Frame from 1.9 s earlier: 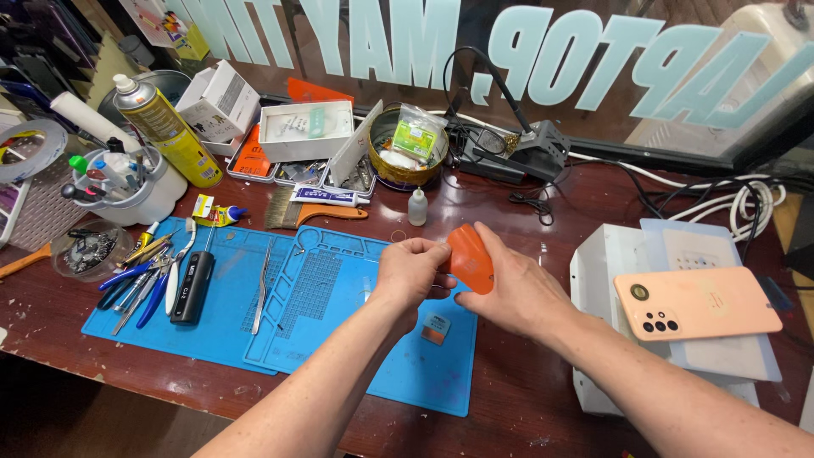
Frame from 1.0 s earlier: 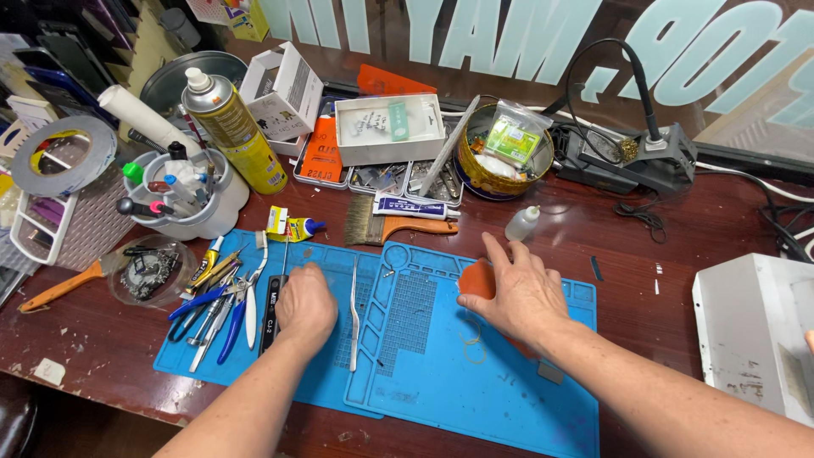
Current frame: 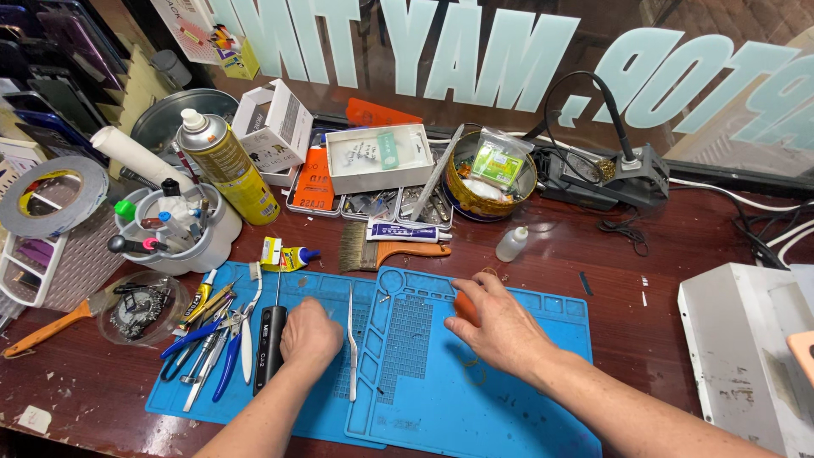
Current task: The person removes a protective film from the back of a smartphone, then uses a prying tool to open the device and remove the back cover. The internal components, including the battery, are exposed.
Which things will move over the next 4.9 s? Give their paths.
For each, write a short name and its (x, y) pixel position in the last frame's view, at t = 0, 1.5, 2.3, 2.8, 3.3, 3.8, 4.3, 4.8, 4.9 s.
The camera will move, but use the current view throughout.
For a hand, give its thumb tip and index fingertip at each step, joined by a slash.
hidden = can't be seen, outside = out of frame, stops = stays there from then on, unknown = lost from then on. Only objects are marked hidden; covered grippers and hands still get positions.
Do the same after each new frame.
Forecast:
peach smartphone: (804, 354) (804, 354) (701, 320) (705, 327) stops
orange plastic film sheet: (468, 305) (492, 323) stops
left hand: (327, 328)/(322, 322) outside outside outside outside outside outside outside outside
right hand: (449, 324)/(454, 280) outside outside outside outside outside outside outside outside

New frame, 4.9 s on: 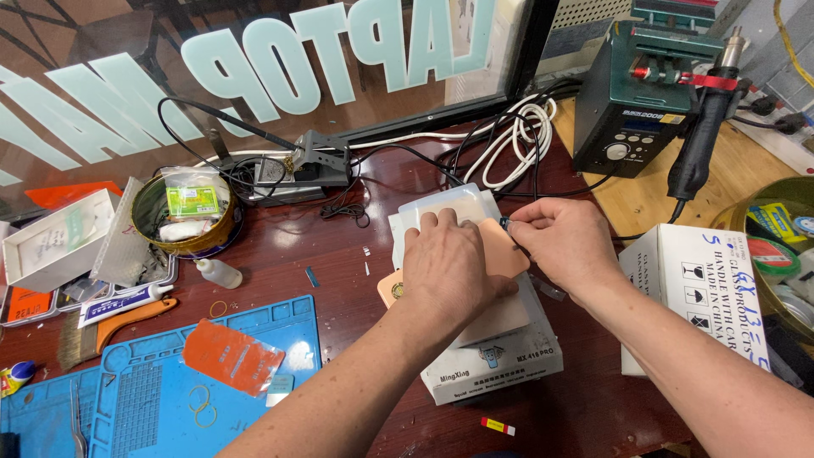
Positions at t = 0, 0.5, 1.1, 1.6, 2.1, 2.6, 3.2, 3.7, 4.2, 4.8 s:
peach smartphone: (460, 262) (459, 260) (460, 264) (465, 265) (469, 268) (462, 272) (471, 269) (473, 268) (460, 244) (460, 247)
small blue metal pry blade: (505, 223) (503, 219) (512, 231) (518, 234) (536, 249) hidden hidden hidden hidden hidden
thin clear plastic strip: hidden hidden hidden hidden hidden hidden (551, 250) (528, 242) stops
left hand: (514, 294)/(465, 251) (513, 290)/(467, 245) (514, 291)/(469, 249) (519, 288)/(474, 251) (521, 292)/(473, 249) (517, 297)/(507, 215) (524, 286)/(485, 224) (516, 292)/(476, 238) (486, 236)/(497, 207) (479, 238)/(491, 203)
right hand: (512, 226)/(513, 224) (511, 228)/(510, 223) (522, 238)/(517, 237) (529, 242)/(523, 243) (541, 244)/(548, 237) (532, 253)/(541, 255) (603, 240)/(589, 219) (529, 250)/(523, 244) (530, 240)/(524, 231) (528, 240)/(518, 231)

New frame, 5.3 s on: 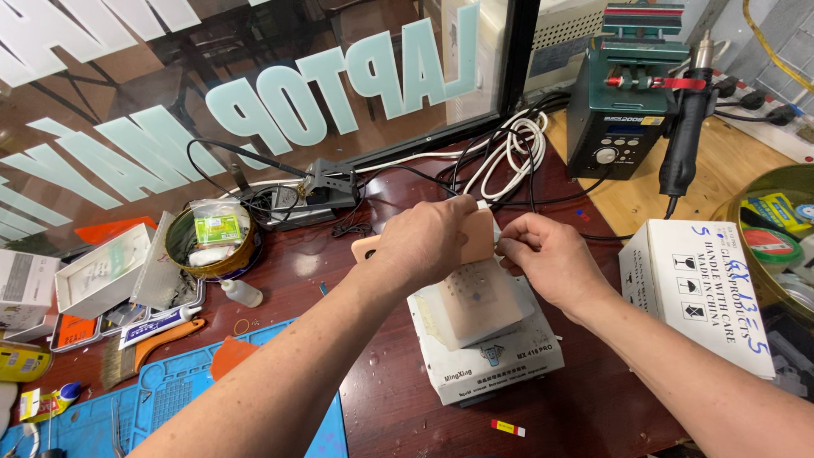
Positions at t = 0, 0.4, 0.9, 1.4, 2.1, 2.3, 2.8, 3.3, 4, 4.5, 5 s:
peach smartphone: (430, 244) (428, 243) (431, 245) (428, 246) (429, 242) (429, 239) (411, 219) (457, 198) (457, 196) (466, 190) (474, 182)
thin clear plastic strip: (497, 244) (497, 240) (499, 242) (501, 245) (497, 244) (479, 209) (433, 116) (501, 135) (493, 140) (486, 133) (488, 131)
left hand: (453, 244)/(470, 214) (453, 246)/(465, 218) (457, 254)/(466, 222) (458, 254)/(470, 216) (460, 251)/(471, 209) (453, 240)/(468, 193) (403, 173)/(407, 172) (460, 181)/(458, 167) (454, 163)/(458, 143) (469, 152)/(462, 145) (485, 157)/(472, 144)
right hand: (498, 242)/(497, 245) (499, 241)/(498, 240) (503, 246)/(501, 241) (504, 250)/(503, 245) (502, 255)/(499, 248) (568, 216)/(555, 204) (502, 266)/(507, 270) (497, 141)/(490, 101) (497, 147)/(492, 143) (493, 137)/(483, 133) (493, 139)/(485, 133)

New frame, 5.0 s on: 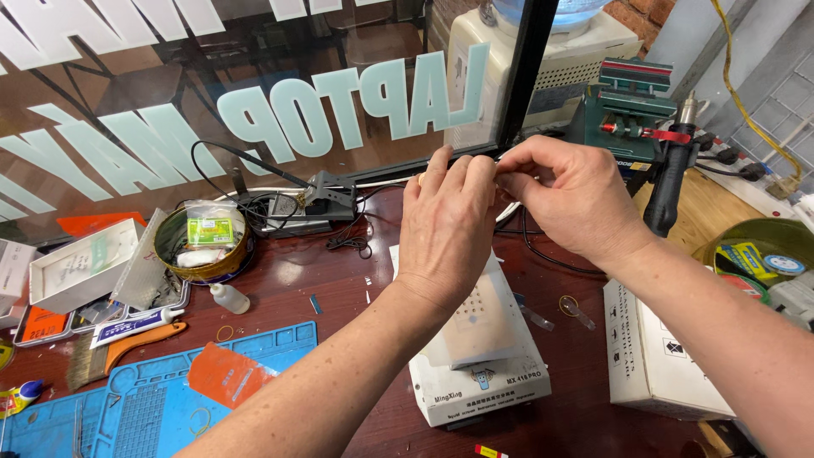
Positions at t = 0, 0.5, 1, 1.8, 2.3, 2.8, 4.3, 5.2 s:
peach smartphone: (486, 216) (485, 216) (498, 214) (493, 233) (462, 220) (476, 298) (356, 309) (445, 302)
small clear dropper bottle: (230, 298) (230, 298) (230, 298) (230, 298) (230, 298) (230, 298) (281, 268) (444, 252)
left hand: (497, 194)/(487, 181) (494, 192)/(485, 187) (494, 198)/(492, 187) (497, 187)/(498, 172) (419, 168)/(414, 157) (411, 276)/(417, 270) (261, 251)/(272, 260) (399, 292)/(396, 290)
right hand: (505, 178)/(498, 171) (508, 176)/(500, 173) (509, 182)/(504, 180) (508, 182)/(504, 178) (596, 147)/(572, 154) (540, 226)/(528, 221) (282, 303)/(296, 252) (437, 261)/(438, 245)

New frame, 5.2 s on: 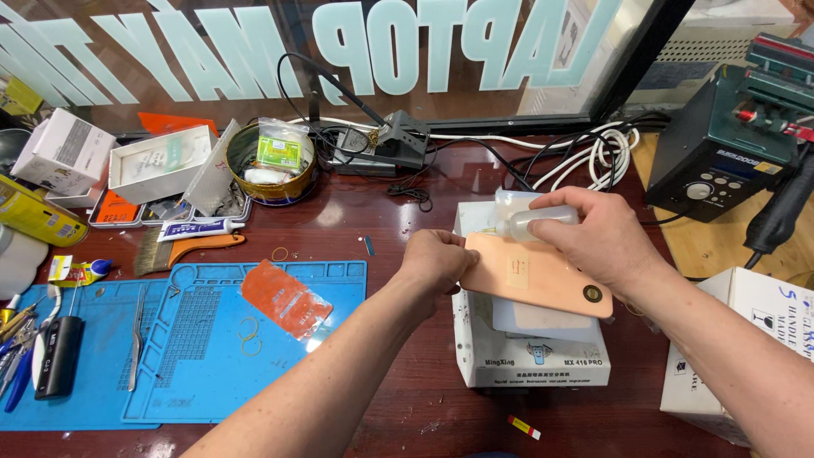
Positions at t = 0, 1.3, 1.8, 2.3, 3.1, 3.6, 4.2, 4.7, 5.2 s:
peach smartphone: (535, 275) (518, 271) (532, 276) (569, 258) (592, 202) (612, 205) (615, 203) (620, 207) (621, 208)
small clear dropper bottle: (539, 223) (307, 223) (319, 235) stops
thin clear plastic strip: hidden hidden hidden hidden (630, 140) (651, 145) (653, 143) (650, 155) (628, 210)
left hand: (477, 255)/(471, 253) (320, 234)/(302, 218) (434, 247)/(429, 264) (519, 207)/(506, 210) (599, 167)/(598, 141) (623, 171)/(623, 149) (620, 169)/(622, 137) (622, 173)/(623, 141) (624, 177)/(623, 140)
right hand: (535, 231)/(534, 214) (538, 270)/(557, 228) (569, 264)/(576, 250) (606, 265)/(616, 260) (633, 148)/(627, 154) (652, 156)/(641, 163) (655, 155)/(648, 165) (657, 166)/(647, 174) (622, 216)/(616, 204)

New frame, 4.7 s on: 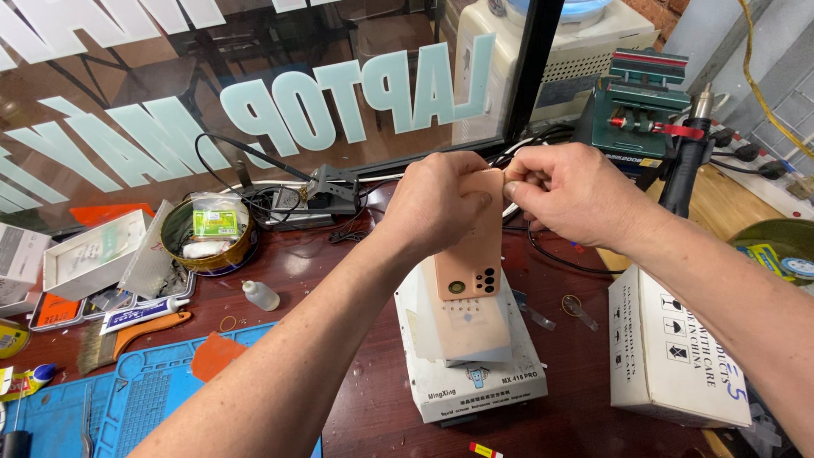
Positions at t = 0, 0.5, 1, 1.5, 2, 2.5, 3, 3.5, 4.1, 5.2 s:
thin clear plastic strip: (505, 181) (506, 229) (504, 253) (503, 261) (502, 262) (503, 263) (503, 250) (501, 260) (500, 259) (504, 250)
left hand: (484, 201)/(484, 171) (487, 203)/(483, 170) (484, 205)/(482, 170) (480, 200)/(476, 167) (480, 200)/(476, 168) (482, 201)/(478, 170) (481, 206)/(479, 175) (481, 202)/(479, 171) (478, 202)/(475, 173) (448, 184)/(447, 172)
right hand: (511, 189)/(508, 196) (501, 235)/(497, 224) (507, 261)/(503, 250) (506, 265)/(501, 268) (506, 265)/(500, 272) (505, 268)/(505, 270) (502, 257)/(504, 261) (497, 263)/(502, 269) (505, 263)/(501, 271) (510, 257)/(502, 255)

